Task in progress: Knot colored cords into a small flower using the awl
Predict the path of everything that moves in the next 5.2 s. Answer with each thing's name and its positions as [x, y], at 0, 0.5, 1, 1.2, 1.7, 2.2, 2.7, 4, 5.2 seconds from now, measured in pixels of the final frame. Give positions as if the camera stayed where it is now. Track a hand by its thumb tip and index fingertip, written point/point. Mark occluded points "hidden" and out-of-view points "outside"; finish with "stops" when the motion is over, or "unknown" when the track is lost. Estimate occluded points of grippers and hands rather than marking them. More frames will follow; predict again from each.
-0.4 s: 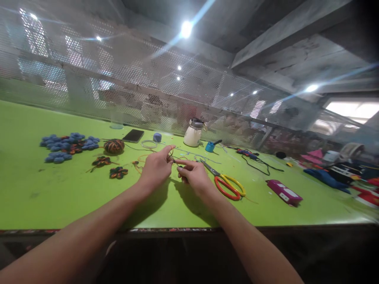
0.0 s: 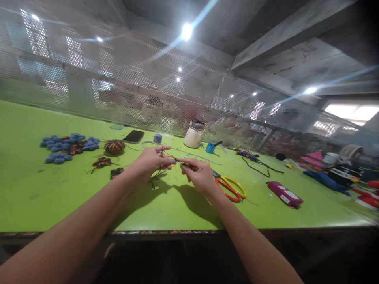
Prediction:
left hand: [178, 161]/[172, 149] [173, 161]/[173, 150] [171, 161]/[175, 152] [172, 161]/[175, 152] [171, 162]/[175, 155] [174, 163]/[170, 156] [176, 165]/[175, 150] [178, 169]/[172, 143] [176, 165]/[162, 144]

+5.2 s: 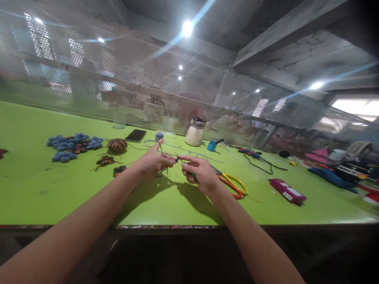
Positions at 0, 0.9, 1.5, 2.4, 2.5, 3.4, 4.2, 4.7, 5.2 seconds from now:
green-handled awl: [187, 168] [187, 166] [183, 168] [216, 153] [219, 154] [205, 160] [201, 164] [194, 165] [186, 164]
multicolored knotted cord piece: [176, 160] [180, 158] [177, 161] [208, 153] [213, 152] [198, 155] [193, 156] [186, 159] [179, 162]
left hand: [176, 163]/[162, 142] [182, 159]/[163, 136] [182, 165]/[170, 142] [148, 137]/[143, 131] [145, 132]/[145, 138] unknown
right hand: [180, 165]/[176, 157] [182, 161]/[180, 158] [180, 162]/[177, 161] [213, 144]/[215, 149] [218, 142]/[219, 149] [201, 148]/[203, 153] [196, 150]/[198, 156] [189, 154]/[190, 159] [181, 157]/[183, 163]

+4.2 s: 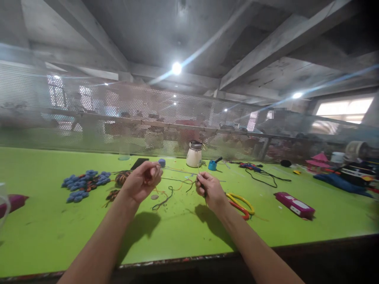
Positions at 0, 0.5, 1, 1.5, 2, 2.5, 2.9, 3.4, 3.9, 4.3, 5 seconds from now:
green-handled awl: [203, 187] [197, 189] [190, 189] [194, 189] [192, 190] [191, 190] [189, 192] [187, 189] [188, 188] [189, 186] [190, 184]
multicolored knotted cord piece: [194, 181] [189, 184] [183, 188] [183, 192] [182, 188] [182, 184] [182, 184] [181, 186] [181, 187] [181, 186] [179, 183]
left hand: [160, 164]/[157, 174] [173, 175]/[170, 185] [178, 182]/[175, 170] [180, 179]/[180, 183] [178, 176]/[178, 176] [181, 180]/[178, 169] [188, 186]/[174, 164] [185, 189]/[169, 160] [183, 189]/[168, 162] [183, 187]/[168, 162] [181, 185]/[165, 159]
right hand: [197, 175]/[199, 179] [191, 179]/[193, 183] [184, 183]/[186, 188] [189, 181]/[189, 184] [186, 183]/[186, 183] [186, 184]/[184, 181] [184, 186]/[181, 182] [185, 190]/[181, 183] [187, 190]/[183, 185] [189, 190]/[185, 186] [191, 188]/[188, 186]

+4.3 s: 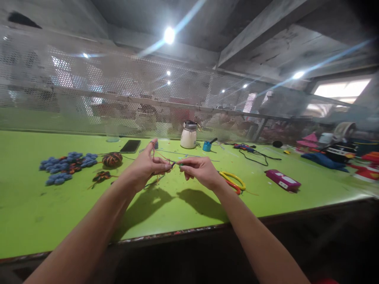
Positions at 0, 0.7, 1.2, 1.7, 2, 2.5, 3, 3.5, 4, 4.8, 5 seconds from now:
green-handled awl: [181, 166] [182, 163] [184, 164] [184, 165] [184, 164] [184, 165] [185, 168] [180, 166] [185, 173] [180, 164] [178, 166]
left hand: [174, 167]/[158, 141] [171, 165]/[154, 138] [171, 165]/[156, 139] [171, 165]/[157, 139] [170, 164]/[158, 139] [171, 164]/[160, 139] [172, 164]/[165, 142] [175, 170]/[160, 139] [172, 167]/[174, 140] [172, 164]/[163, 148] [170, 165]/[165, 147]

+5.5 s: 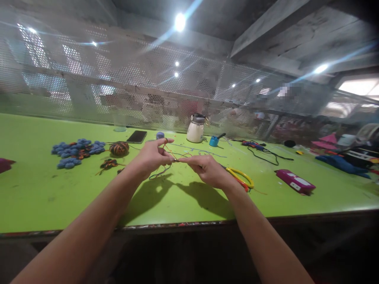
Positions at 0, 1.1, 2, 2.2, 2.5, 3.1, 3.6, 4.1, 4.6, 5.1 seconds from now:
green-handled awl: [185, 162] [183, 161] [180, 160] [180, 160] [186, 158] [188, 158] [185, 165] [189, 167] [189, 160] [187, 153]
multicolored knotted cord piece: [174, 160] [174, 158] [171, 157] [171, 157] [174, 157] [178, 156] [174, 160] [176, 162] [180, 154] [177, 150]
right hand: [193, 166]/[177, 160] [188, 166]/[176, 159] [191, 167]/[175, 157] [187, 168]/[174, 158] [187, 163]/[177, 154] [185, 160]/[179, 150] [183, 165]/[175, 155] [185, 165]/[178, 159] [187, 157]/[184, 150] [188, 156]/[184, 149]

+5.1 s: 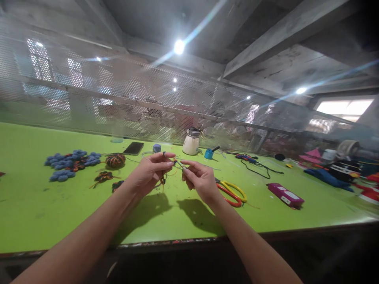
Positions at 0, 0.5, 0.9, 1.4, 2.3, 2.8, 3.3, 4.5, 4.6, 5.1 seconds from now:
green-handled awl: [183, 167] [185, 168] [184, 169] [187, 175] [185, 176] [186, 175] [181, 170] [179, 174] [181, 175] [185, 178]
multicolored knotted cord piece: [174, 164] [172, 163] [173, 163] [176, 164] [175, 169] [175, 173] [171, 169] [172, 172] [173, 171] [177, 167]
left hand: [174, 164]/[174, 156] [171, 165]/[171, 161] [174, 164]/[170, 159] [178, 165]/[170, 143] [174, 171]/[173, 150] [178, 171]/[175, 154] [172, 170]/[174, 160] [172, 173]/[173, 162] [171, 172]/[173, 162] [176, 168]/[176, 159]
right hand: [184, 170]/[180, 163] [186, 171]/[180, 168] [186, 172]/[181, 168] [185, 171]/[180, 159] [183, 175]/[177, 166] [183, 171]/[179, 162] [183, 175]/[174, 168] [185, 179]/[172, 172] [183, 178]/[172, 172] [180, 173]/[177, 168]

